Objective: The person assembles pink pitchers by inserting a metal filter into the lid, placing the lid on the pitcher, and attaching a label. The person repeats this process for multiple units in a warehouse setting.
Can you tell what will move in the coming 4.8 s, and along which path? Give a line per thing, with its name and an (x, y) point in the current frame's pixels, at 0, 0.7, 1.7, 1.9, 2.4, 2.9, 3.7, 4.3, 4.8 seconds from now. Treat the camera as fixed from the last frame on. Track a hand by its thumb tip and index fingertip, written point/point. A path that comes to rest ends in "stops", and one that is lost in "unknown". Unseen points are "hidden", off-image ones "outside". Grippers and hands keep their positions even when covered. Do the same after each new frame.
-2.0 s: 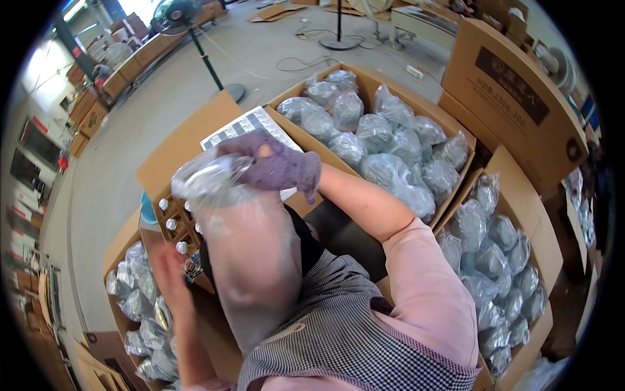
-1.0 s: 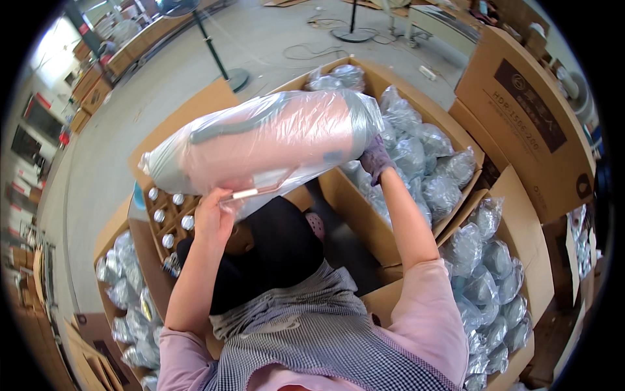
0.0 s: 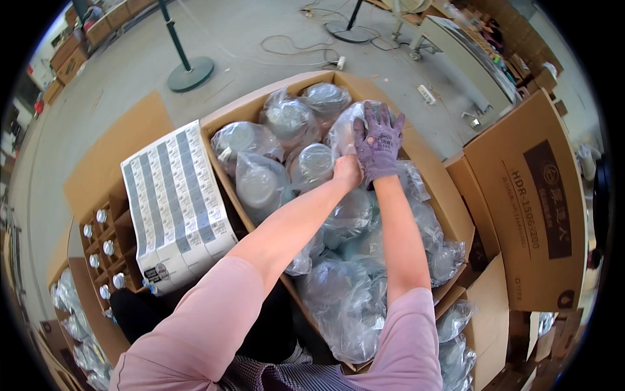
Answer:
pink pitcher with gray base: (244, 146) (244, 146) (244, 146) (244, 146) (238, 137) (219, 114) (95, 322) (113, 356) outside
clear plastic bag: (244, 146) (244, 146) (244, 146) (244, 146) (240, 136) (227, 106) (130, 301) (149, 337) (148, 351)
left hand: (362, 171)/(353, 169) (215, 300)/(215, 293) (197, 312)/(196, 308) (197, 312)/(196, 309) (196, 312)/(196, 309) (194, 310)/(194, 305) (112, 273)/(126, 254) (119, 305)/(125, 290) (164, 373)/(140, 358)
right hand: (362, 122)/(376, 104) (268, 150)/(277, 144) (240, 166)/(240, 156) (245, 163)/(249, 161) (243, 156)/(241, 157) (230, 125)/(221, 105) (189, 326)/(167, 324) (52, 304)/(49, 266) (69, 345)/(71, 321)

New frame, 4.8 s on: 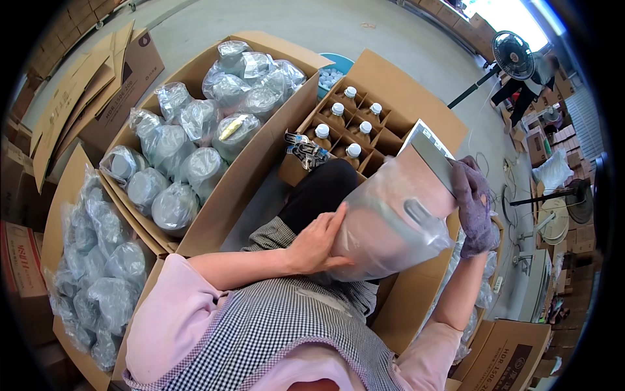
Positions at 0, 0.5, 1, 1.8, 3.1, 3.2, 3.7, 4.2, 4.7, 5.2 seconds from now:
pink pitcher with gray base: (395, 210) (382, 208) (394, 212) (405, 205) (393, 208) (393, 207) (390, 215) (400, 212) (395, 218) (392, 216)
clear plastic bag: (386, 225) (342, 242) (349, 249) (353, 250) (353, 250) (353, 250) (334, 258) (360, 262) (351, 257) (351, 257)
black oval sticker: (417, 211) (417, 211) (417, 211) (412, 211) (298, 142) (297, 142) hidden hidden hidden hidden
left hand: (345, 244)/(345, 212) (293, 260)/(291, 256) (366, 193)/(371, 184) (393, 206)/(398, 185) (311, 155)/(304, 153) (309, 156)/(300, 151) (379, 193)/(385, 183) (376, 223)/(382, 192) (410, 192)/(409, 182) (409, 184)/(405, 183)
right hand: (455, 171)/(446, 162) (448, 161)/(443, 158) (468, 168)/(446, 172) (465, 166)/(443, 168) (471, 167)/(444, 170) (469, 167)/(443, 170) (478, 192)/(452, 199) (467, 173)/(457, 159) (467, 173)/(448, 173) (463, 173)/(449, 173)

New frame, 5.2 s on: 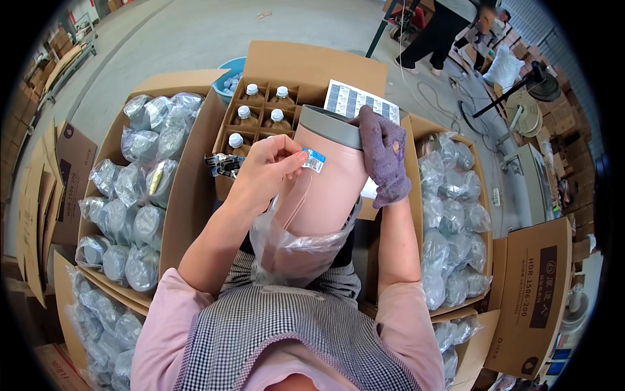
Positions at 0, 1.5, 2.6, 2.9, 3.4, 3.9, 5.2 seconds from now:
pink pitcher with gray base: (314, 195) (307, 190) (293, 172) (293, 172) (293, 172) (313, 183) (320, 186)
white and gray barcode label: hidden (382, 153) (357, 162) (356, 165) (351, 124) (317, 125) (332, 148)
left hand: (307, 157)/(303, 159) (238, 138)/(224, 131) (346, 160)/(351, 154) (343, 162)/(350, 159) (338, 122)/(338, 123) (298, 111)/(292, 108) (321, 134)/(312, 128)
right hand: (363, 115)/(353, 123) (358, 118)/(343, 119) (356, 167)/(360, 161) (352, 169)/(357, 162) (363, 185)/(366, 158) (352, 103)/(342, 98) (347, 146)/(345, 110)

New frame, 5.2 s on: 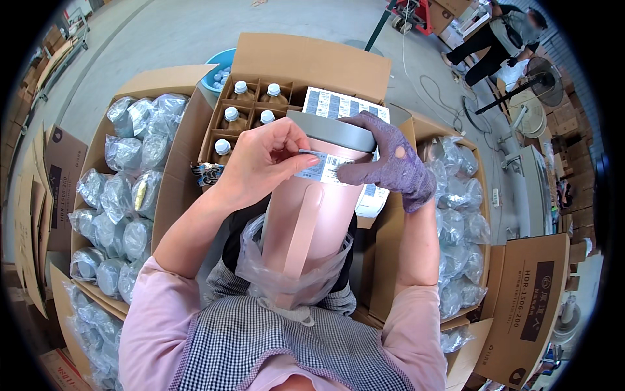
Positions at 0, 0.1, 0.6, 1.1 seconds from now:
left hand: (312, 161)/(301, 153) (312, 160)/(294, 149) (348, 161)/(337, 114) (307, 234)/(293, 185)

